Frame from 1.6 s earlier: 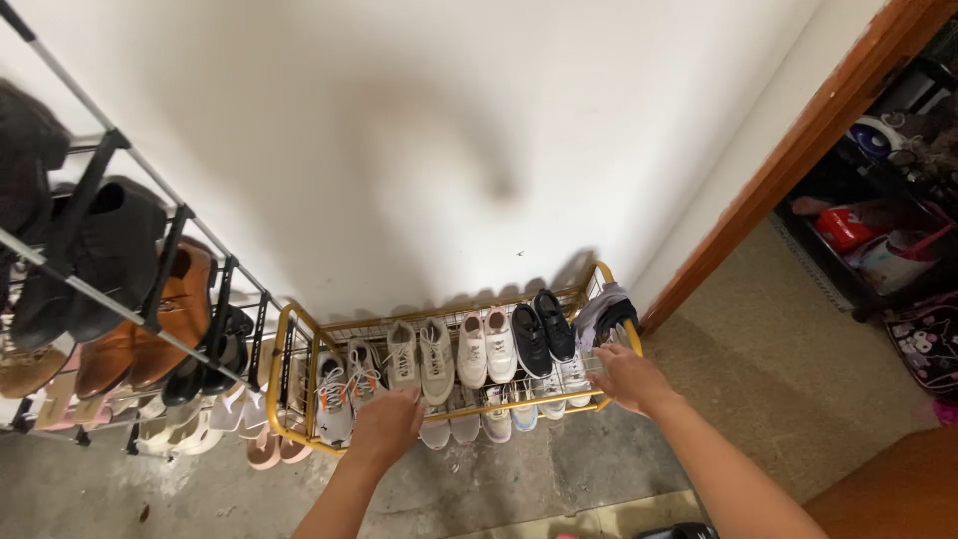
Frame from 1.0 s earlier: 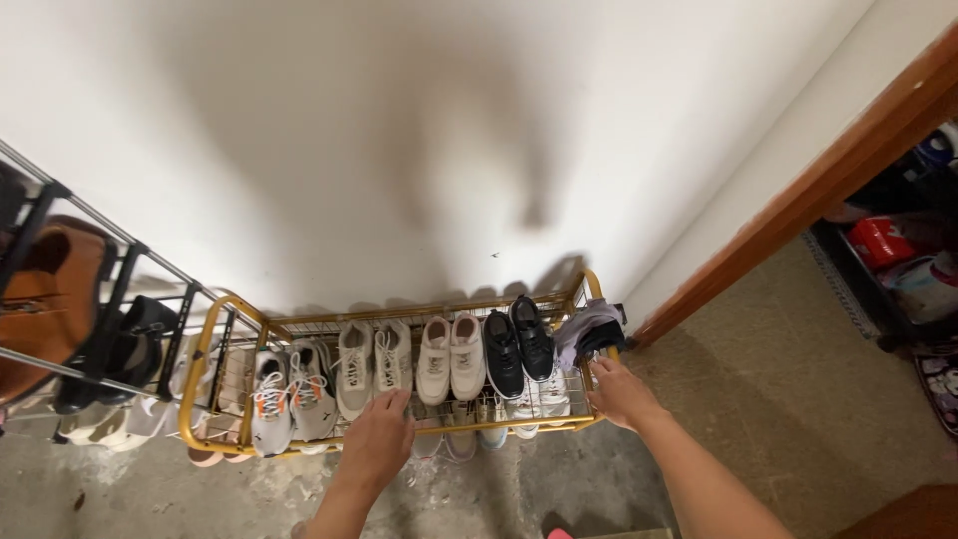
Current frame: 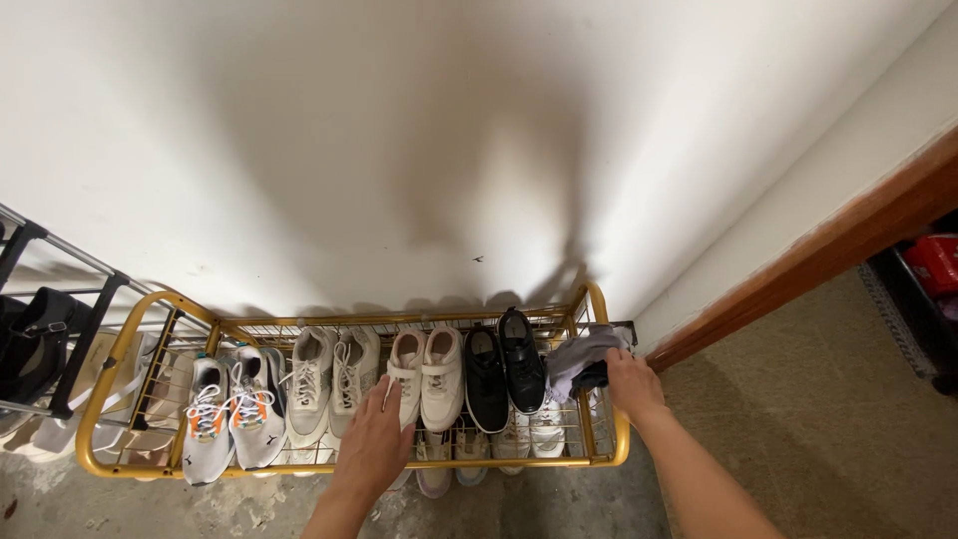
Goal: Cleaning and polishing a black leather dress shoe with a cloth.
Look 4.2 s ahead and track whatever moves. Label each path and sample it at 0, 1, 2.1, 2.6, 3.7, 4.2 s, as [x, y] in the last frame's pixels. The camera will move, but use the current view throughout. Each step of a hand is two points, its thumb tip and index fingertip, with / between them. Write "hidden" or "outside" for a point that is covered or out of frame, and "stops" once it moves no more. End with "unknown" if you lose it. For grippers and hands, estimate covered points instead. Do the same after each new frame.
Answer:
black cloth: [593, 376] [491, 425] outside outside outside outside
left hand: [410, 427]/[395, 380] [411, 423]/[407, 403] outside outside outside outside
right hand: [617, 376]/[613, 364] [516, 360]/[508, 342] outside outside outside outside

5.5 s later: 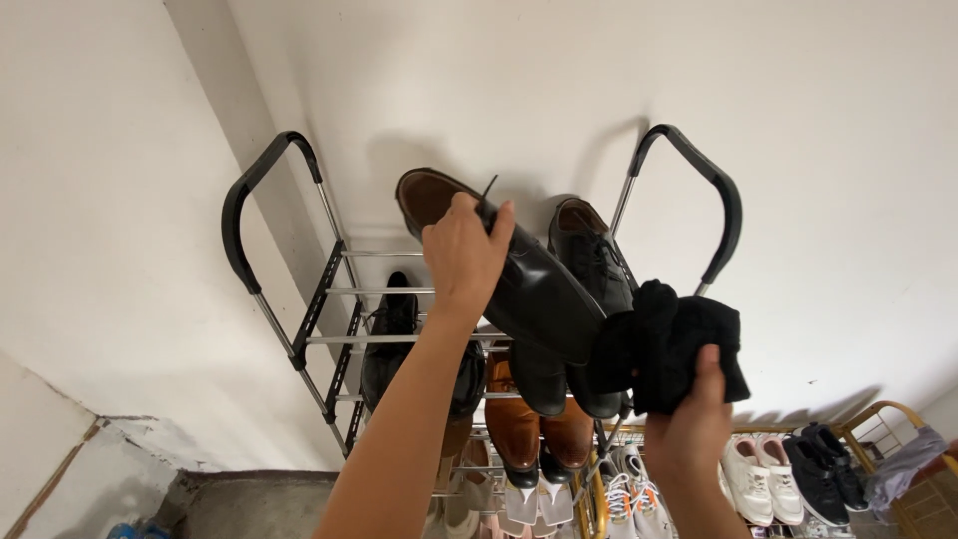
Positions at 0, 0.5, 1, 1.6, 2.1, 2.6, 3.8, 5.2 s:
black cloth: [669, 349] [674, 335] [616, 393] [629, 426] [595, 419] [578, 425] [561, 424] [567, 398]
black leather dress shoe: [509, 269] [526, 404] [524, 481] [519, 499] [489, 502] [464, 504] [486, 508] [515, 487]
left hand: [509, 205]/[478, 221] [503, 366]/[520, 372] [524, 445]/[550, 439] [550, 513]/[561, 481] [539, 511]/[544, 486] [541, 517]/[540, 537] [523, 520]/[528, 490] [506, 506]/[518, 484]
right hand: [714, 351]/[691, 334] [653, 359]/[700, 321] [613, 417]/[639, 384] [624, 448]/[651, 398] [599, 443]/[621, 406] [582, 445]/[600, 419] [566, 451]/[591, 407] [572, 427]/[591, 389]

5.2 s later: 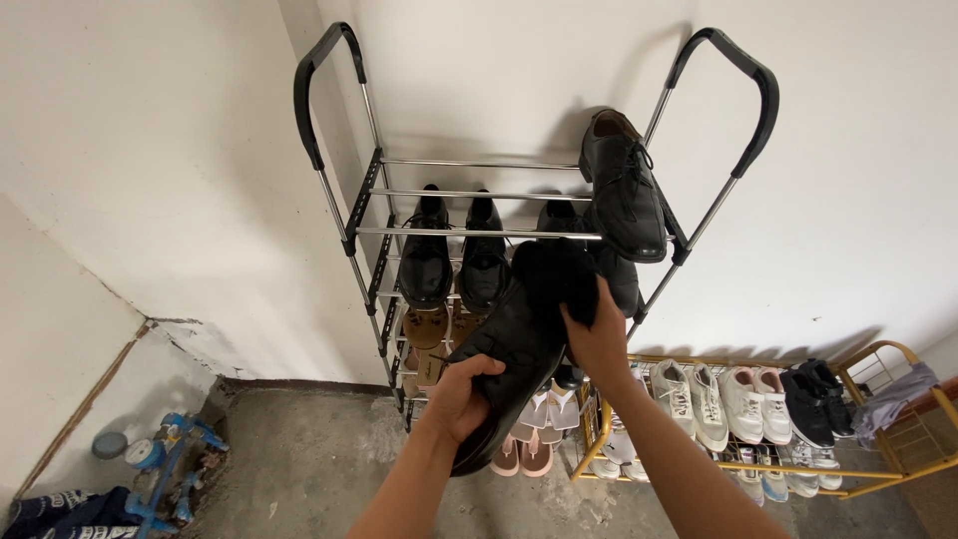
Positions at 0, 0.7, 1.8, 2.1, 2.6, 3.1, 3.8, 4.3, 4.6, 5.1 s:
black cloth: [557, 279] [583, 294] [627, 367] [621, 381] [660, 357] [708, 427] outside outside outside outside
black leather dress shoe: [506, 356] [515, 368] [552, 427] [561, 437] [589, 425] [602, 436] outside outside outside outside
left hand: [498, 364]/[509, 351] [516, 380]/[526, 363] [561, 403]/[576, 395] [577, 408]/[587, 401] [590, 421]/[595, 412] [611, 439]/[621, 430] outside outside outside outside
right hand: [560, 304]/[579, 271] [583, 322]/[605, 285] [622, 396]/[666, 352] [624, 429]/[651, 373] [667, 386]/[692, 345] [716, 449]/[751, 427] outside outside outside outside

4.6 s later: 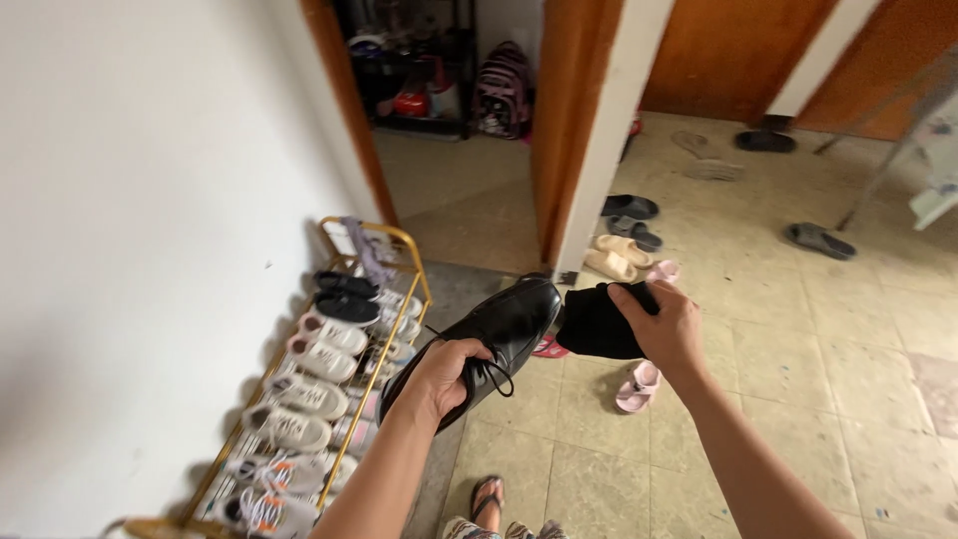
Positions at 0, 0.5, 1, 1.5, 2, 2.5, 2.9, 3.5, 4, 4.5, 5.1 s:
black cloth: [602, 320] [692, 276] [709, 200] [722, 141] [723, 110] [708, 70] [700, 44] [692, 36] [682, 46] [674, 53] [672, 42]
black leather dress shoe: [481, 344] [578, 250] [633, 185] [677, 139] [681, 111] [669, 72] [671, 52] [671, 48] [663, 58] [658, 67] [658, 57]
left hand: [487, 352]/[492, 338] [571, 251]/[577, 251] [650, 159]/[645, 176] [712, 134]/[709, 135] [707, 103]/[703, 108] [690, 62]/[690, 69] [683, 39]/[682, 48] [676, 37]/[678, 45] [667, 47]/[668, 57] [659, 55]/[659, 63] [660, 45]/[658, 53]
right hand: [616, 291]/[638, 306] [699, 247]/[702, 238] [711, 152]/[717, 160] [719, 100]/[718, 111] [740, 40]/[740, 48] outside outside outside outside outside outside

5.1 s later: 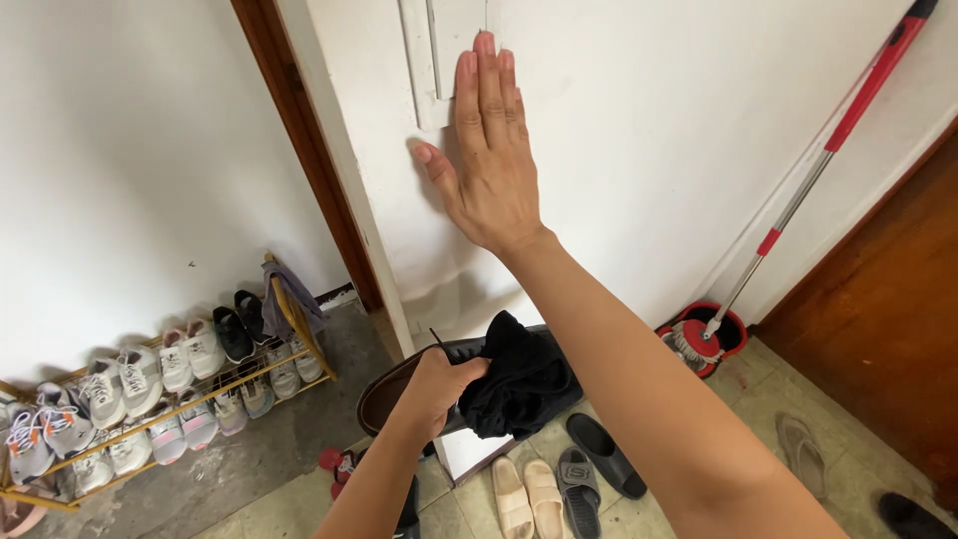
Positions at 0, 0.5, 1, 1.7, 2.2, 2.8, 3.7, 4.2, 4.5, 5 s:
black cloth: [515, 377] [520, 388] [484, 429] [370, 479] outside outside outside outside outside outside
black leather dress shoe: [452, 382] [457, 393] [438, 436] [317, 486] outside outside outside outside outside outside
left hand: [488, 365]/[459, 376] [496, 375]/[479, 390] [467, 400]/[468, 408] [301, 446]/[322, 453] outside outside outside outside outside outside
right hand: [418, 144]/[469, 60] [479, 257]/[484, 225] [493, 452]/[466, 376] [371, 477]/[347, 433] [175, 523]/[188, 501] outside outside outside outside outside

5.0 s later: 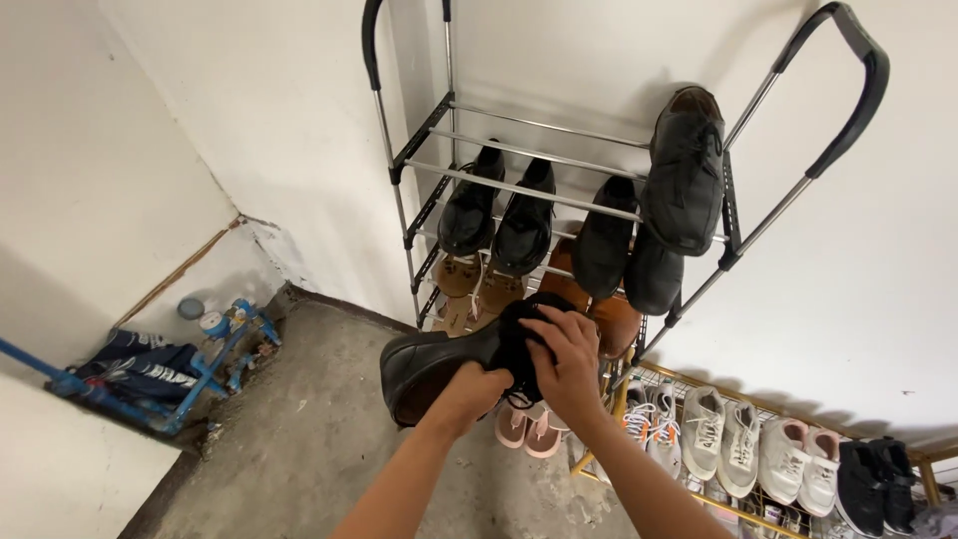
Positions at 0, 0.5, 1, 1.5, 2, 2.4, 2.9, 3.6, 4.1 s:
black cloth: [531, 332] [525, 300] [492, 295] [549, 312] [572, 309] [499, 323] [516, 271] [467, 334] [489, 328]
black leather dress shoe: [457, 367] [456, 347] [438, 335] [434, 308] [473, 304] [488, 281] [481, 286] [464, 169] [500, 177]
left hand: [507, 377]/[510, 386] [504, 382]/[500, 384] [487, 378]/[491, 360] [443, 334]/[460, 323] [469, 345]/[490, 301] [475, 277]/[492, 277] [468, 282]/[485, 276] [446, 207]/[467, 195] [486, 231]/[503, 237]
right hand: [534, 343]/[528, 321] [523, 316]/[519, 298] [496, 320]/[483, 300] [548, 306]/[561, 297] [568, 296]/[589, 287] [498, 333]/[507, 304] [516, 282]/[520, 258] [490, 314]/[508, 297] [529, 287]/[511, 279]

